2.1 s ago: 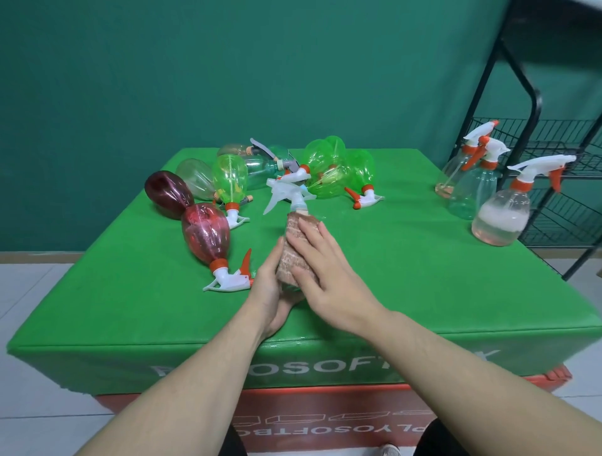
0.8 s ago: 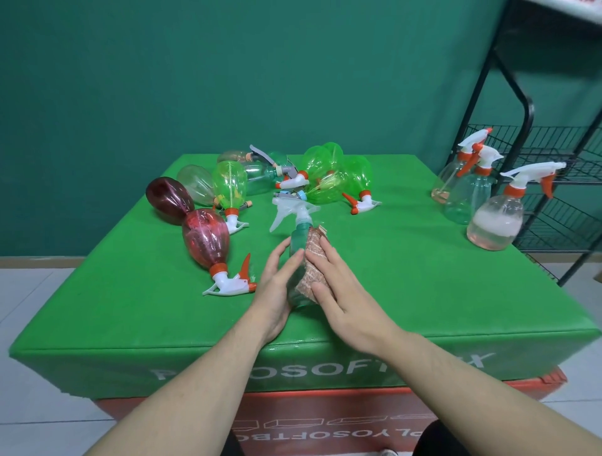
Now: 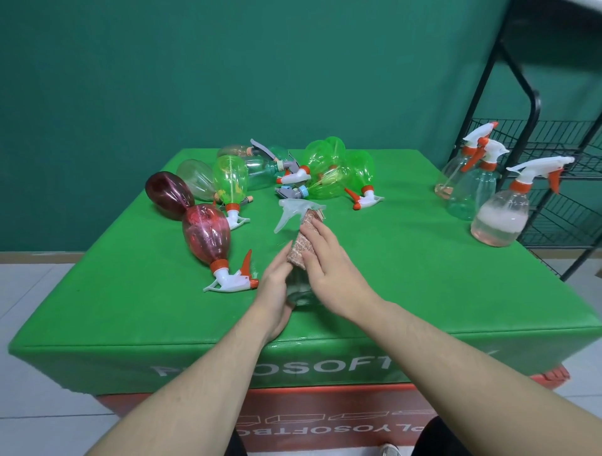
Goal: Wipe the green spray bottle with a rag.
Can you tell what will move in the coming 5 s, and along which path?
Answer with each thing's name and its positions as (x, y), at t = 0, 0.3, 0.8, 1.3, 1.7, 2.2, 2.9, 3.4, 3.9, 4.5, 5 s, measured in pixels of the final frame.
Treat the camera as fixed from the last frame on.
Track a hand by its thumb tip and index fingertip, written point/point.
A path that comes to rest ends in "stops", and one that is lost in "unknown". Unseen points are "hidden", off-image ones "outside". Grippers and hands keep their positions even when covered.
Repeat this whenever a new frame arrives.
brown striped rag: (305, 240) (308, 258) (310, 262) (305, 235) (309, 247) (312, 268) (309, 233) (310, 253) (312, 270) (311, 232) (310, 259)
right hand: (306, 250)/(301, 226) (309, 281)/(298, 252) (311, 283)/(300, 251) (305, 240)/(304, 219) (309, 259)/(305, 231) (314, 292)/(308, 255) (310, 238)/(306, 215) (314, 266)/(305, 240) (315, 297)/(303, 261) (313, 240)/(306, 217) (313, 276)/(304, 246)

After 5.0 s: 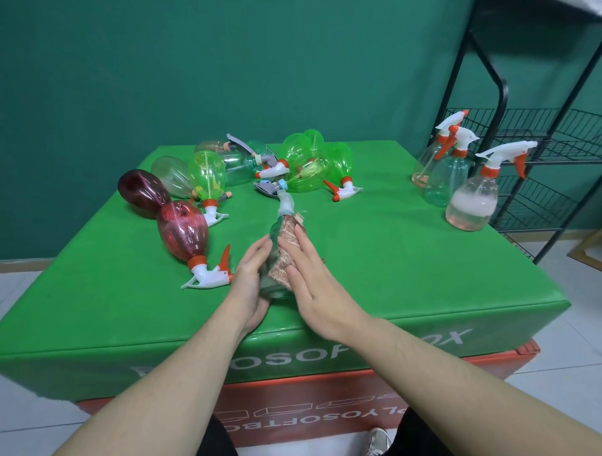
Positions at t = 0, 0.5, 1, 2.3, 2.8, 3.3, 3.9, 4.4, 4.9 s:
teal green spray bottle with translucent white trigger: (279, 252) (280, 246) (282, 251) (288, 242) (285, 253) (282, 247) (284, 248) (281, 248) (284, 235)
brown striped rag: (286, 250) (287, 256) (285, 225) (292, 243) (285, 229) (294, 257) (290, 232) (290, 237) (300, 254)
left hand: (275, 244)/(281, 238) (279, 237)/(283, 241) (274, 243)/(293, 242) (284, 245)/(297, 242) (279, 249)/(294, 246) (272, 245)/(278, 240) (283, 245)/(298, 241) (277, 243)/(291, 243) (298, 229)/(304, 235)
right hand: (290, 266)/(280, 238) (289, 278)/(275, 244) (284, 239)/(278, 211) (293, 261)/(283, 226) (287, 236)/(282, 209) (301, 287)/(282, 255) (290, 248)/(286, 215) (292, 243)/(292, 218) (298, 276)/(295, 238)

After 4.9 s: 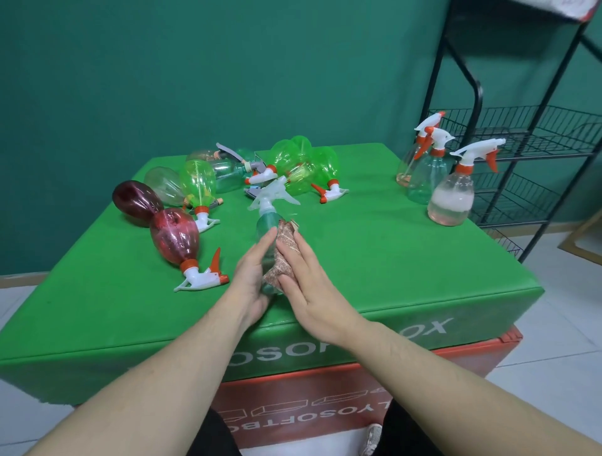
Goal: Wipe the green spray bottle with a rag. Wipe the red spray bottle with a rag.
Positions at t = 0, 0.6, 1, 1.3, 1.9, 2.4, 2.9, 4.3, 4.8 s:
teal green spray bottle with translucent white trigger: (268, 237) (328, 220) (385, 215) (443, 216) (481, 210) (476, 214) stops
brown striped rag: (284, 254) (367, 258) (431, 262) (505, 258) (506, 271) (388, 260) (287, 254) (306, 264) (304, 239)
red spray bottle with white and orange trigger: (178, 242) (178, 242) (178, 242) (178, 242) (178, 242) (178, 242) (178, 242) (225, 280) (227, 288)
left hand: (281, 231)/(289, 236) (345, 218)/(313, 218) (406, 218)/(369, 200) (466, 221)/(429, 197) (495, 216)/(454, 191) (349, 232)/(347, 221) (208, 247)/(228, 231) (250, 295)/(243, 258) (239, 310)/(250, 259)
right hand: (282, 274)/(279, 239) (377, 225)/(361, 229) (449, 238)/(436, 233) (507, 227)/(503, 225) (506, 251)/(505, 239) (381, 244)/(389, 228) (284, 240)/(292, 224) (303, 239)/(309, 240) (299, 223)/(300, 222)

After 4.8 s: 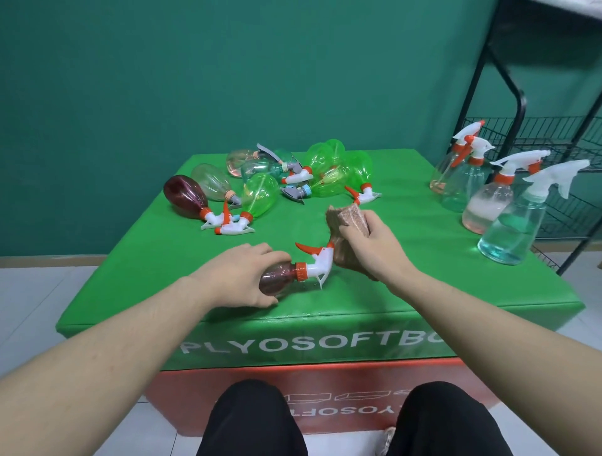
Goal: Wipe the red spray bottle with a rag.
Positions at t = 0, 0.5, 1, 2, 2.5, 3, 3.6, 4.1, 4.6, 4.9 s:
brown striped rag: (346, 237) (308, 243) (300, 243) (301, 242) (311, 263) (316, 235) (310, 241) (313, 243) (309, 232) (326, 257)
red spray bottle with white and orange trigger: (267, 278) (267, 278) (267, 276) (266, 271) (268, 270) (268, 268) (264, 262) stops
left hand: (279, 299)/(291, 253) (282, 294)/(287, 251) (281, 292)/(286, 249) (279, 292)/(285, 251) (281, 290)/(286, 248) (282, 287)/(286, 248) (281, 278)/(279, 244) (290, 277)/(283, 242) (290, 272)/(283, 241) (288, 268)/(282, 239)
right hand: (343, 221)/(342, 221) (315, 257)/(302, 240) (310, 253)/(294, 238) (305, 247)/(293, 232) (323, 289)/(309, 260) (319, 244)/(314, 227) (315, 259)/(310, 234) (315, 229)/(306, 226) (313, 243)/(304, 220) (333, 238)/(320, 248)

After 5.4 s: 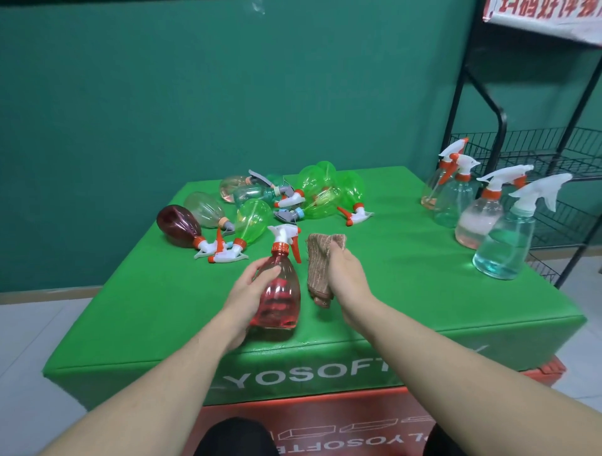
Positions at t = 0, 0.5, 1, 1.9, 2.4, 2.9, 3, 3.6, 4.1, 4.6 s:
brown striped rag: (322, 267) (288, 249) (282, 231) (268, 236) (279, 240) (294, 258) (290, 256) (285, 245) (292, 271) (309, 271)
left hand: (283, 268)/(281, 259) (275, 276)/(270, 264) (278, 278)/(275, 266) (268, 275)/(274, 265) (268, 275)/(271, 267) (268, 279)/(269, 265) (266, 278)/(269, 264) (269, 278)/(269, 266) (266, 269)/(264, 262) (280, 274)/(262, 253)
right hand: (333, 243)/(317, 255) (283, 259)/(279, 251) (273, 239)/(269, 230) (259, 254)/(254, 229) (275, 257)/(276, 236) (292, 233)/(279, 248) (289, 236)/(277, 252) (283, 241)/(272, 245) (293, 269)/(284, 271) (319, 246)/(304, 256)

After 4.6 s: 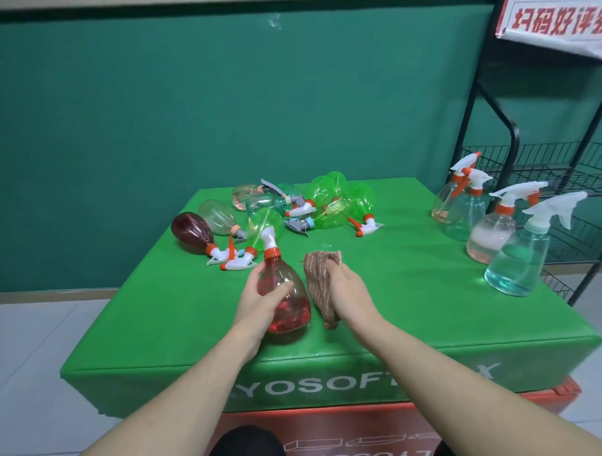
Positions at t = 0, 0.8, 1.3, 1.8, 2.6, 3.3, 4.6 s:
brown striped rag: (321, 282) (334, 259) (333, 245) (333, 244) (327, 291) (323, 242) (309, 271)
red spray bottle with white and orange trigger: (282, 293) (306, 287) (308, 286) (308, 285) (300, 286) (306, 283) (305, 291)
left hand: (292, 284)/(275, 263) (324, 297)/(303, 256) (319, 298)/(312, 252) (320, 296)/(311, 255) (314, 289)/(288, 266) (305, 271)/(309, 272) (295, 271)/(309, 271)
right hand: (331, 258)/(317, 267) (337, 244)/(319, 245) (329, 239)/(311, 251) (326, 237)/(307, 252) (341, 269)/(321, 276) (324, 244)/(314, 234) (310, 274)/(308, 251)

